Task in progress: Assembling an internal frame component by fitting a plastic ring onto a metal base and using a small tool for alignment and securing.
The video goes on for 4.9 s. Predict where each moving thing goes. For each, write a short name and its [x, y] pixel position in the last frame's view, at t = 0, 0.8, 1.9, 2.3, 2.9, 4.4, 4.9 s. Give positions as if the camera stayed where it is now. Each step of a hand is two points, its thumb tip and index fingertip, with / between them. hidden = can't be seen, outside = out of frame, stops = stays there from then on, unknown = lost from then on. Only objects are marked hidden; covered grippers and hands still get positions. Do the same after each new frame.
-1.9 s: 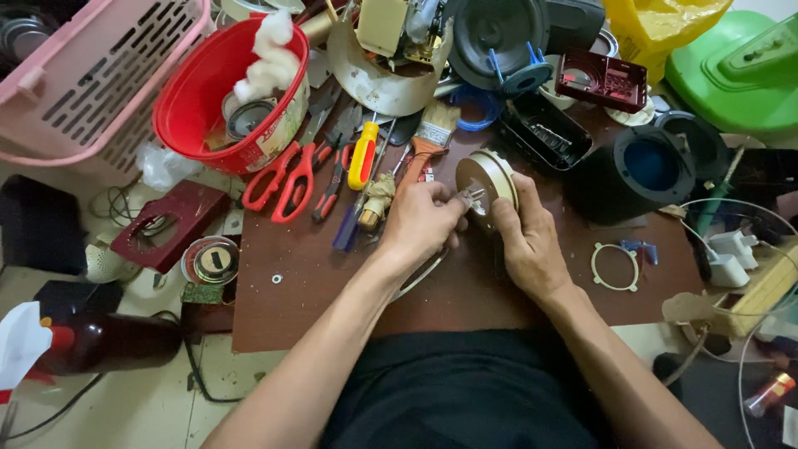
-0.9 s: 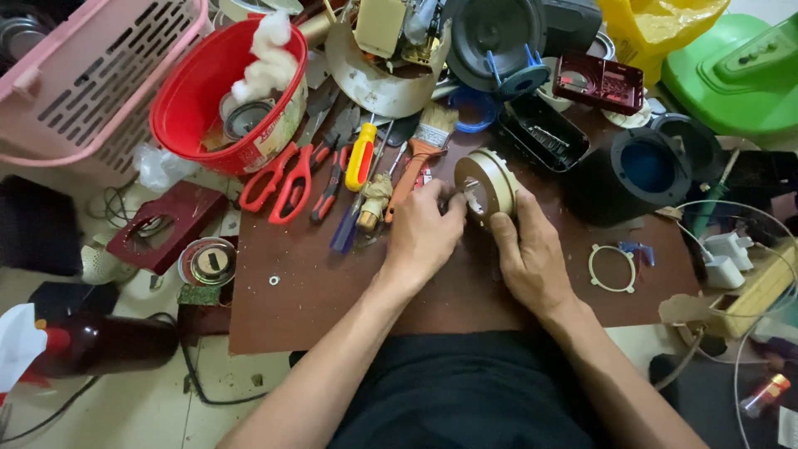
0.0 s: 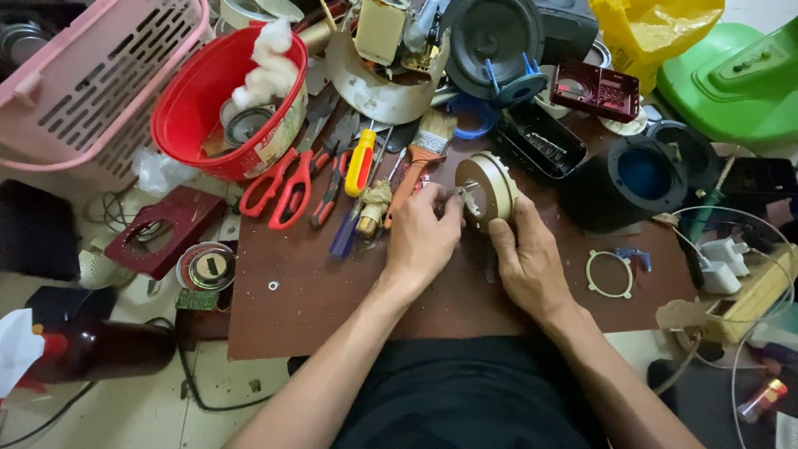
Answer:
left hand: [458, 200]/[459, 207] [459, 210]/[463, 218] [468, 207]/[467, 216] [464, 210]/[466, 225] [466, 210]/[467, 220] [458, 212]/[461, 222] [457, 209]/[460, 215]
right hand: [493, 219]/[497, 197] [491, 215]/[494, 197] [519, 207]/[511, 187] [514, 208]/[510, 188] [506, 210]/[508, 188] [496, 216]/[501, 190] [493, 218]/[498, 192]

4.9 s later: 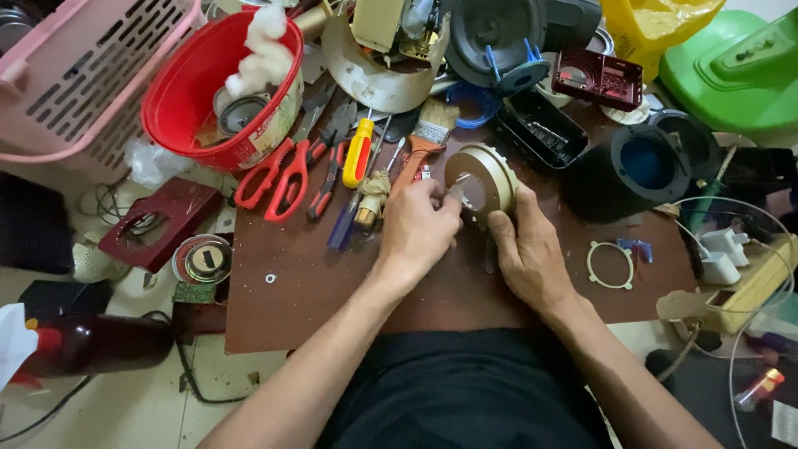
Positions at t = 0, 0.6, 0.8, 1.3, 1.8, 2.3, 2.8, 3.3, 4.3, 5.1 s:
left hand: [456, 200]/[459, 206] [462, 210]/[463, 215] [456, 198]/[458, 209] [457, 207]/[460, 211] [455, 206]/[459, 215] [447, 194]/[453, 205] [454, 208]/[457, 211] [453, 203]/[455, 214] [470, 207]/[471, 223] [463, 200]/[470, 212]
right hand: [493, 209]/[498, 182] [494, 208]/[498, 185] [494, 207]/[497, 185] [491, 211]/[495, 178] [480, 218]/[491, 188] [484, 216]/[500, 180] [478, 222]/[496, 184] [479, 222]/[495, 187] [481, 224]/[497, 193] [483, 222]/[501, 198]

